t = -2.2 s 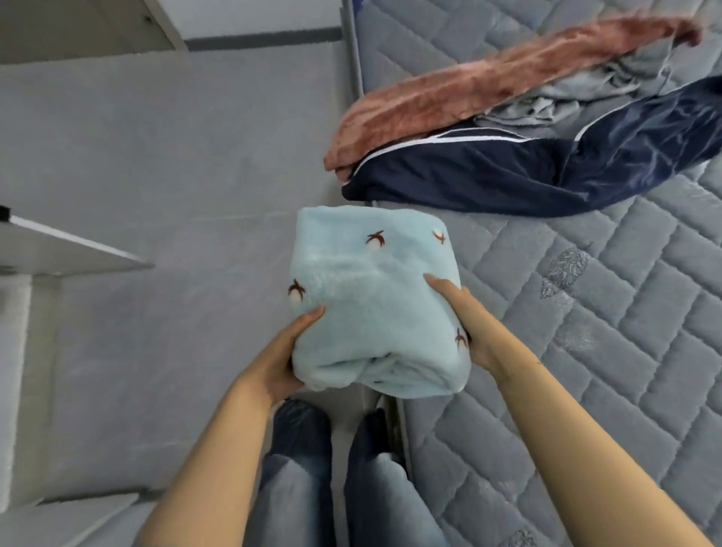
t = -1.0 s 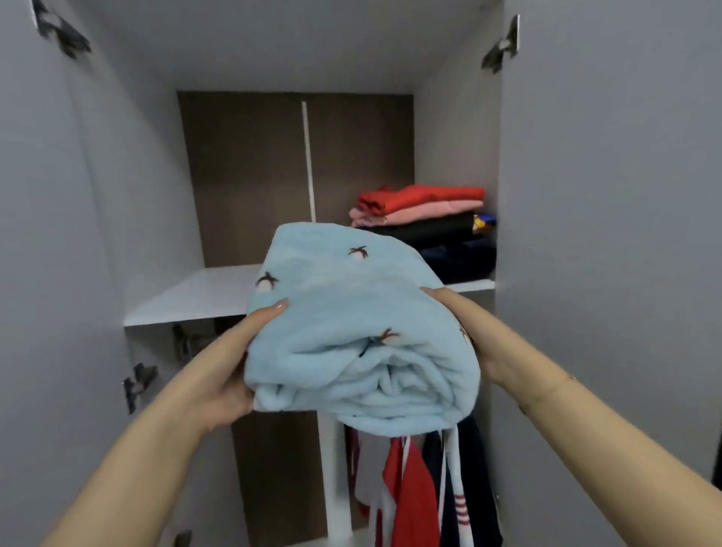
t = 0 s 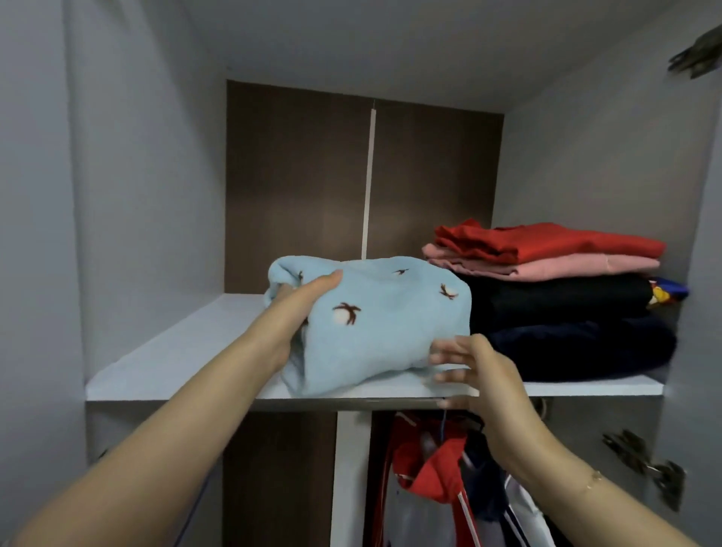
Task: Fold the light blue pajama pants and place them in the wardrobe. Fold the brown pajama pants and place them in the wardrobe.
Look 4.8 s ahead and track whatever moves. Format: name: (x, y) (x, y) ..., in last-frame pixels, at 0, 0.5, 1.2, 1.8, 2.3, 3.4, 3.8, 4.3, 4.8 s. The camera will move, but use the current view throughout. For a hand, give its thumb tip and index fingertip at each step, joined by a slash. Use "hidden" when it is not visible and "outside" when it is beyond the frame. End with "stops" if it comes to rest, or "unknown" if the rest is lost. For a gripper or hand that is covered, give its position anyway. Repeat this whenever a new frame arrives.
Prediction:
light blue pajama pants: (370, 321) (392, 325) (388, 337) (385, 330) (392, 329) hidden hidden hidden hidden
left hand: (342, 275)/(333, 283) (342, 296)/(338, 284) (371, 296)/(366, 285) (352, 295)/(349, 293) (409, 280)/(418, 267) unknown
right hand: (455, 344)/(433, 346) (387, 298)/(385, 287) (387, 297)/(400, 291) (400, 294)/(405, 301) (458, 306)/(442, 289) unknown

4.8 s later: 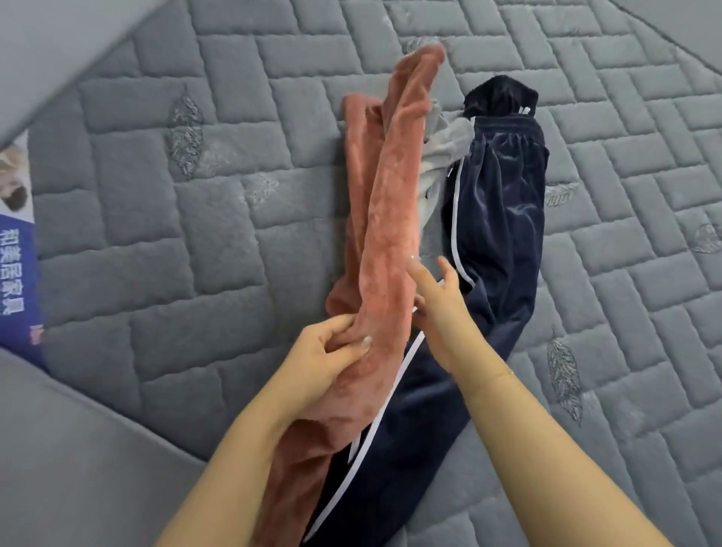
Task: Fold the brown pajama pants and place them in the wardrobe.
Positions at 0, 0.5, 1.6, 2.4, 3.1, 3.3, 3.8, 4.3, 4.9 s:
brown pajama pants: (381, 305) (437, 367) outside outside outside outside outside outside outside
left hand: (371, 341)/(383, 328) (403, 334)/(385, 316) outside/(658, 521) outside/(720, 456) (699, 516)/(689, 524) outside/(670, 543) outside outside (589, 482)/(592, 468)
right hand: (398, 257)/(430, 249) (536, 340)/(503, 318) outside outside outside outside outside outside outside

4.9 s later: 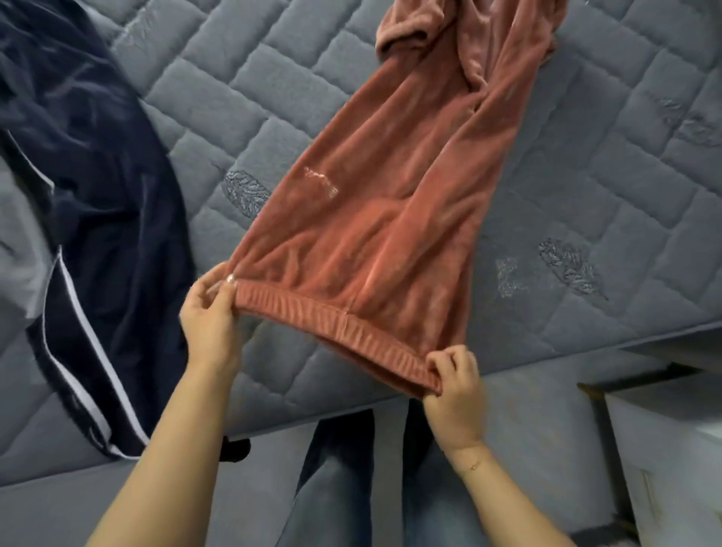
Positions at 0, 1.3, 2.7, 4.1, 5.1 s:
brown pajama pants: (400, 203) (402, 238) (458, 202) (463, 191) (542, 174)
left hand: (236, 282)/(232, 269) (318, 435)/(314, 439) (508, 202)/(501, 204) (530, 245)/(507, 202) (581, 79)/(540, 76)
right hand: (442, 396)/(431, 365) (469, 234)/(490, 239) (624, 107)/(620, 98) (639, 66)/(628, 73) (677, 17)/(667, 31)

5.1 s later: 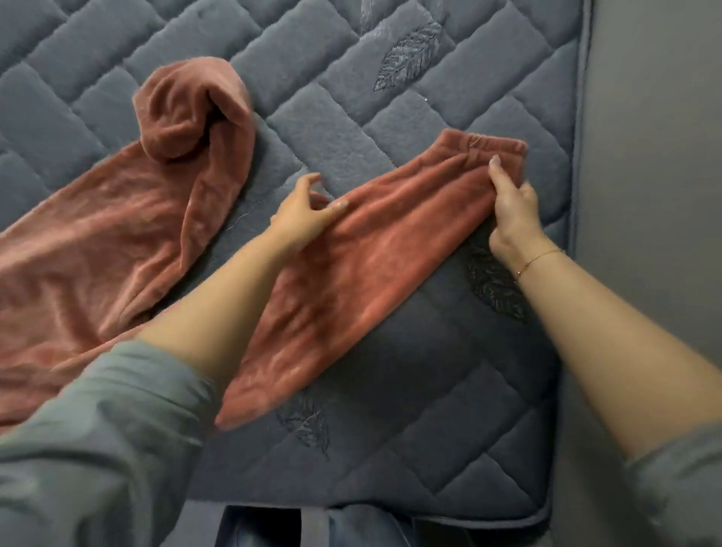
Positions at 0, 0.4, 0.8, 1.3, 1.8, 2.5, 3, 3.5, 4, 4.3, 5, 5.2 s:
brown pajama pants: (271, 305) (312, 282) (177, 302) (144, 324) (84, 350) (105, 337) (44, 352) (80, 392) (39, 429) (124, 422) (153, 398) (200, 364)
left hand: (350, 204)/(324, 181) (359, 184)/(354, 180) (267, 348)/(262, 335) (29, 484)/(71, 472) (21, 533)/(35, 527) outside outside (37, 525)/(24, 510) outside (30, 545)/(25, 531) (130, 407)/(130, 391) (176, 288)/(171, 281)
right hand: (486, 158)/(483, 169) (472, 205)/(478, 198) (355, 309)/(359, 301) (167, 421)/(176, 419) (164, 469)/(174, 468) (48, 269)/(40, 263) (15, 247)/outside (160, 424)/(147, 407) (153, 386)/(141, 390) (207, 445)/(213, 425) (262, 379)/(266, 357) (294, 328)/(289, 303)

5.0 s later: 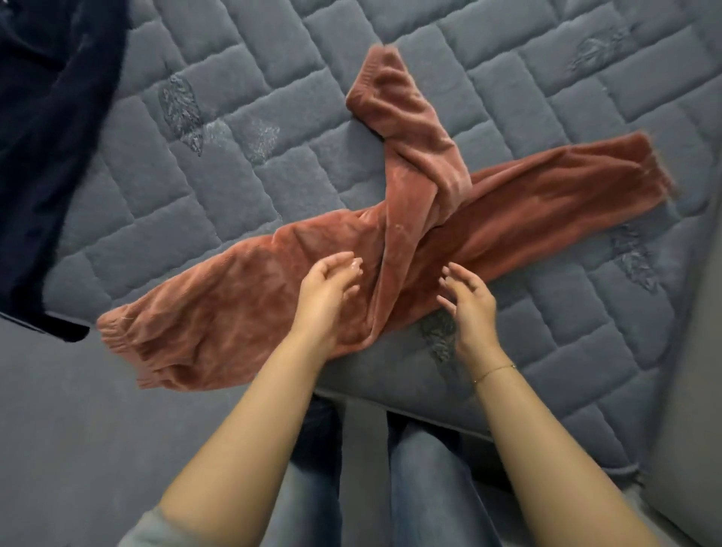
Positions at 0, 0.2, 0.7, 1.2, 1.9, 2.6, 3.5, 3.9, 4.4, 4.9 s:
brown pajama pants: (378, 265) (395, 257) (419, 223) (396, 221) (428, 244) (445, 236) (392, 258) (390, 253) (390, 239) (405, 241)
left hand: (360, 268)/(356, 256) (399, 184)/(379, 182) (416, 19)/(397, 16) (489, 213)/(493, 194) (477, 201)/(447, 200) (456, 184)/(446, 180) (335, 227)/(306, 223) (321, 192)/(308, 164) (383, 306)/(386, 268) (384, 315)/(378, 298)
right hand: (446, 281)/(449, 265) (481, 244)/(481, 222) (481, 248)/(478, 227) (603, 224)/(568, 226) (616, 195)/(612, 207) (658, 181)/(645, 189) (442, 291)/(442, 300) (441, 292)/(448, 298) (500, 245)/(496, 260) (540, 231)/(534, 236)

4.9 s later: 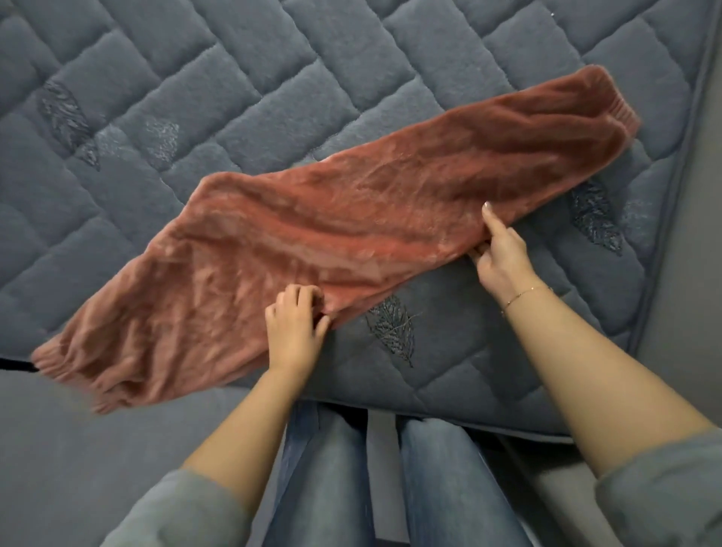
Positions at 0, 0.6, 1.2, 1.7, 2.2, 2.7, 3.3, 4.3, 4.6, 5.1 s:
brown pajama pants: (333, 237) (356, 220) (312, 234) (263, 272) (177, 323) (190, 321) (185, 324) (211, 272) (241, 284) (274, 271)
left hand: (324, 318)/(314, 301) (375, 267)/(358, 234) (363, 229)/(372, 227) (349, 248)/(316, 239) (7, 382)/(21, 358) (80, 378)/(60, 375) (93, 345)/(65, 331) (227, 299)/(227, 272) (245, 302)/(209, 264) (292, 263)/(282, 232)
right hand: (479, 206)/(477, 210) (582, 166)/(568, 181) (496, 140)/(502, 131) (429, 275)/(404, 243) (248, 295)/(238, 248) (222, 306)/(218, 263) (198, 245)/(205, 239) (318, 219)/(267, 237) (277, 253)/(300, 222) (372, 255)/(352, 259)

